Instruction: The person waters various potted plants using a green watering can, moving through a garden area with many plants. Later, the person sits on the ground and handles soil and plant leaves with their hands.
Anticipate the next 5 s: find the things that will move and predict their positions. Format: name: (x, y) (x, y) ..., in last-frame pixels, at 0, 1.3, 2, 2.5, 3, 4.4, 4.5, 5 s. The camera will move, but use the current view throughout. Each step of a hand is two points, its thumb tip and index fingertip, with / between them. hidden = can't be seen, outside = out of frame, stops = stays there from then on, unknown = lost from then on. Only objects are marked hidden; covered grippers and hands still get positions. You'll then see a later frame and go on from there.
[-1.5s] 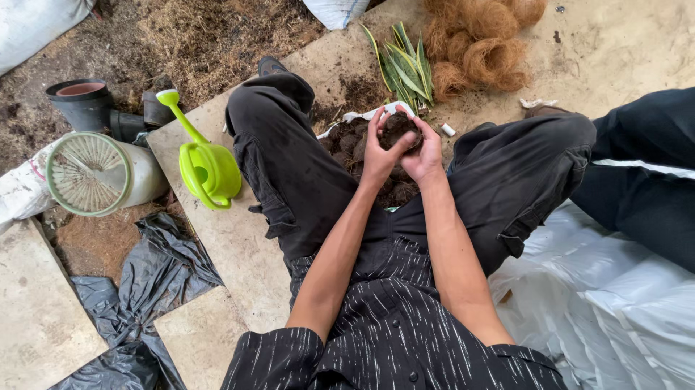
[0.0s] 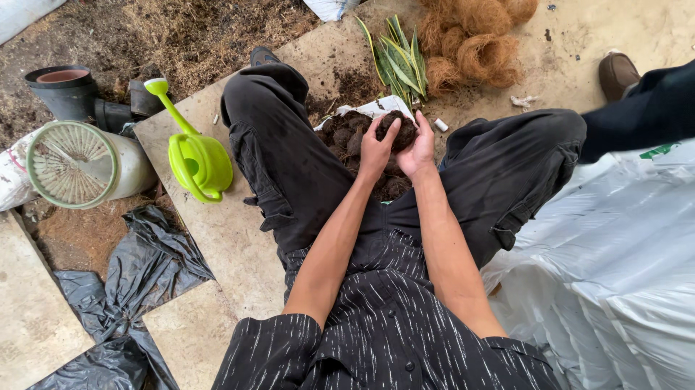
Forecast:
left hand: (398, 121)/(395, 114) (410, 137)/(400, 106) (405, 127)/(401, 113) (397, 123)/(394, 114) (395, 126)/(391, 118) (415, 130)/(400, 107) (419, 134)/(401, 108) (408, 128)/(402, 113)
right hand: (420, 112)/(399, 111) (420, 106)/(404, 109) (409, 106)/(400, 108) (405, 108)/(400, 113) (398, 117)/(390, 117) (409, 106)/(396, 112) (411, 107)/(397, 111) (407, 111)/(395, 115)

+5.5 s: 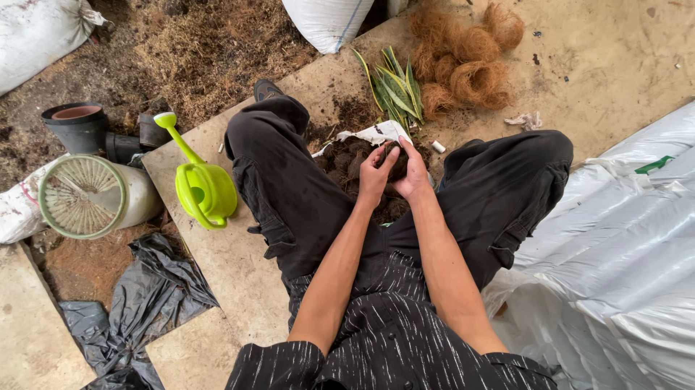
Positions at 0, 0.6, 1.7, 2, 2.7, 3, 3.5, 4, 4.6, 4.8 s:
dark soil ball: (394, 161) (396, 160) (403, 164) (397, 165) (402, 157) (402, 158) (400, 137) (377, 159) (369, 157) (370, 155)
left hand: (396, 149)/(394, 142) (388, 142)/(393, 137) (403, 141)/(407, 141) (400, 144)/(395, 139) (404, 152)/(405, 153) (405, 151)/(403, 146) (355, 103)/(391, 107) (365, 133)/(388, 140) (356, 135)/(374, 144) (358, 134)/(377, 142)
right hand: (402, 138)/(391, 142) (408, 135)/(386, 136) (410, 136)/(396, 144) (403, 137)/(388, 146) (414, 131)/(398, 139) (412, 127)/(393, 138) (409, 108)/(392, 117) (395, 127)/(388, 145) (409, 130)/(413, 118) (410, 128)/(414, 114)

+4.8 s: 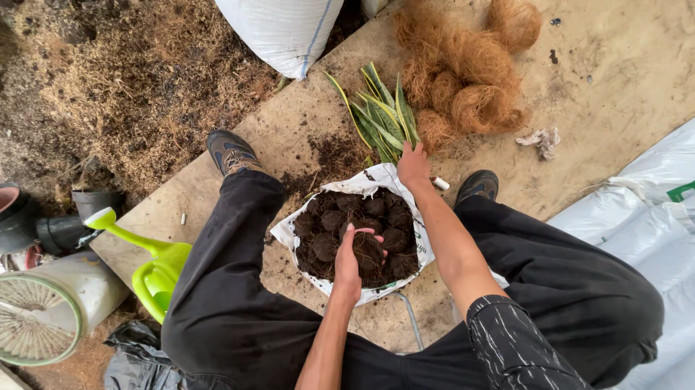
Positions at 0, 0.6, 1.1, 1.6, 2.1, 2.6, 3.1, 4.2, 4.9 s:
dark soil ball: (367, 252) (373, 251) (375, 252) (388, 240) (372, 209) (399, 127) (395, 133) (388, 148) (383, 152)
yellow-edged snake plant leaf: (404, 112) (404, 112) (404, 128) (410, 148) (571, 85) (586, 61) (536, 76) (527, 146) (497, 178)
left hand: (348, 225)/(373, 231) (358, 224)/(382, 232) (357, 225)/(385, 230) (367, 216)/(397, 218) (344, 179)/(390, 177) (365, 90)/(406, 90) (353, 106)/(397, 95) (358, 116)/(391, 119) (355, 117)/(381, 132)
right hand: (405, 163)/(408, 143) (406, 171)/(409, 167) (405, 159)/(412, 150) (422, 179)/(429, 178) (436, 155)/(434, 134) (447, 115)/(443, 96) (415, 133)/(412, 118) (405, 159)/(406, 147) (390, 178)/(389, 169)

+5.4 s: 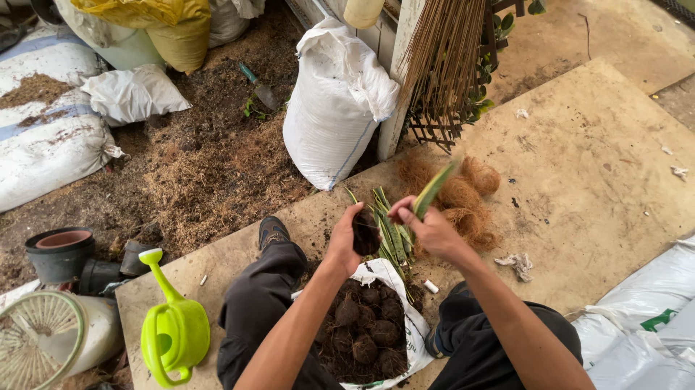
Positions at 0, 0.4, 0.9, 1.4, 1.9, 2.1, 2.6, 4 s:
dark soil ball: (365, 233) (351, 276) (364, 260) (377, 246) (384, 257) (387, 254) (376, 271) (374, 267)
yellow-edged snake plant leaf: (433, 188) (329, 234) (380, 214) (418, 205) (393, 212) (394, 211) (378, 228) (380, 225)
left hand: (358, 205)/(364, 216) (334, 257)/(349, 255) (355, 244)/(348, 246) (362, 249)/(370, 248) (385, 318)/(372, 300) (375, 301)/(368, 287) (359, 240)/(394, 241) (361, 243)/(375, 250)
right hand: (398, 214)/(392, 215) (341, 273)/(343, 255) (363, 251)/(360, 260) (390, 230)/(389, 242) (378, 256)/(392, 266) (381, 255)/(395, 264) (373, 263)/(375, 269) (376, 274)/(373, 267)

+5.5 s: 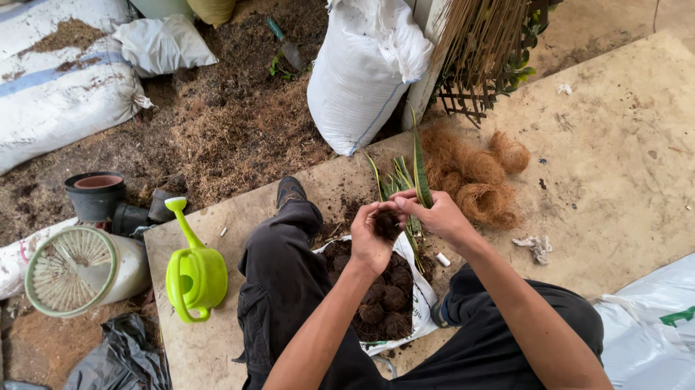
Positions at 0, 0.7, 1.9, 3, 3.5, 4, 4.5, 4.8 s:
yellow-edged snake plant leaf: (419, 168) (413, 169) (406, 172) (411, 172) (448, 148) (453, 169) (448, 188) (437, 189)
left hand: (375, 203)/(391, 207) (379, 199)/(388, 216) (364, 191)/(388, 203) (360, 192)/(393, 187) (368, 205)/(383, 202) (373, 204)/(390, 199) (371, 206)/(384, 205) (373, 204)/(383, 209)
right hand: (400, 201)/(394, 203) (404, 191)/(393, 203) (382, 219)/(381, 217) (381, 224)/(383, 215) (434, 176)/(414, 172) (402, 209)/(398, 199) (392, 218)/(391, 207) (389, 221)/(385, 209)

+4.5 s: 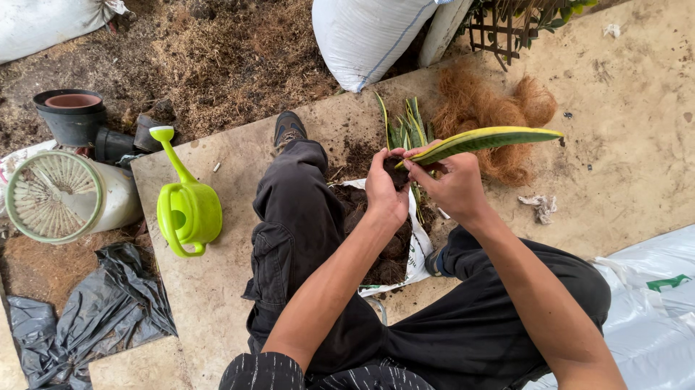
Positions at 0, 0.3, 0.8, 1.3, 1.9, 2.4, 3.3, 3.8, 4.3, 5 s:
dark soil ball: (396, 171) (399, 175) (399, 178) (406, 168) (439, 149) (446, 145) (463, 127) (467, 140) (472, 114) (475, 118)
yellow-edged snake plant leaf: (478, 139) (463, 138) (468, 148) (484, 116) (505, 66) (446, 59) (406, 85) (409, 118) (394, 104) (395, 136)
left hand: (382, 152)/(396, 152) (383, 150)/(394, 156) (374, 145)/(387, 161) (383, 145)/(421, 150) (409, 129)/(405, 120) (454, 101)/(458, 91) (448, 118)/(447, 110) (461, 134)/(461, 123) (442, 117)/(446, 105) (462, 139)/(463, 114)
right hand: (408, 169)/(407, 155) (403, 172)/(400, 158) (399, 178)/(398, 167) (408, 153)/(396, 149) (437, 125)/(429, 157) (435, 126)/(433, 137) (479, 99)/(456, 111) (474, 99)/(464, 124) (481, 96)/(465, 96) (488, 99)/(466, 98)

